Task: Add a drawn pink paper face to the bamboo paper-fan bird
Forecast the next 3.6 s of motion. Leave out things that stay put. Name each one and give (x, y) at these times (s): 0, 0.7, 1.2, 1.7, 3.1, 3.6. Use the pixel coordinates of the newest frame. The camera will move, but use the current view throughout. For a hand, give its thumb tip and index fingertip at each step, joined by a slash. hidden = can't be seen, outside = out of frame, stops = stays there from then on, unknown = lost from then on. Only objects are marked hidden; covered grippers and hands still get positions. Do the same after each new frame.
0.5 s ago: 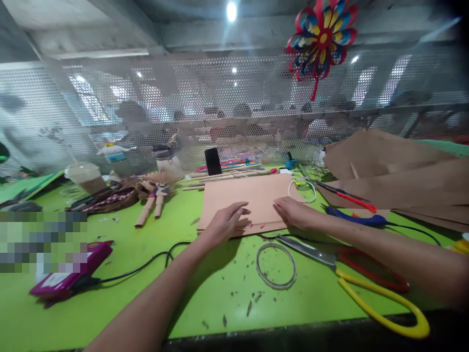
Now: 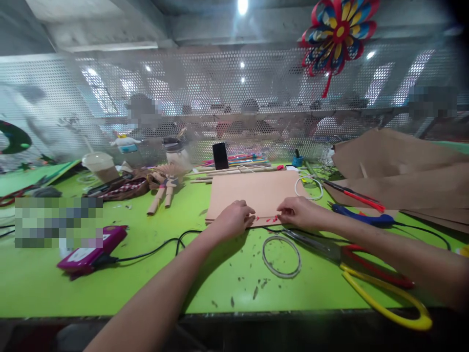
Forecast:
tiny red paper cutout: (276, 218) (262, 219) hidden hidden hidden hidden
left hand: (256, 218)/(257, 219) (234, 200)/(239, 197) (231, 195)/(235, 196) (238, 207)/(241, 205) (251, 222)/(249, 215) (255, 224)/(253, 216)
right hand: (282, 214)/(279, 215) (266, 218)/(267, 213) (246, 223)/(251, 217) (249, 218)/(248, 212) (258, 228)/(258, 222) (254, 229)/(250, 220)

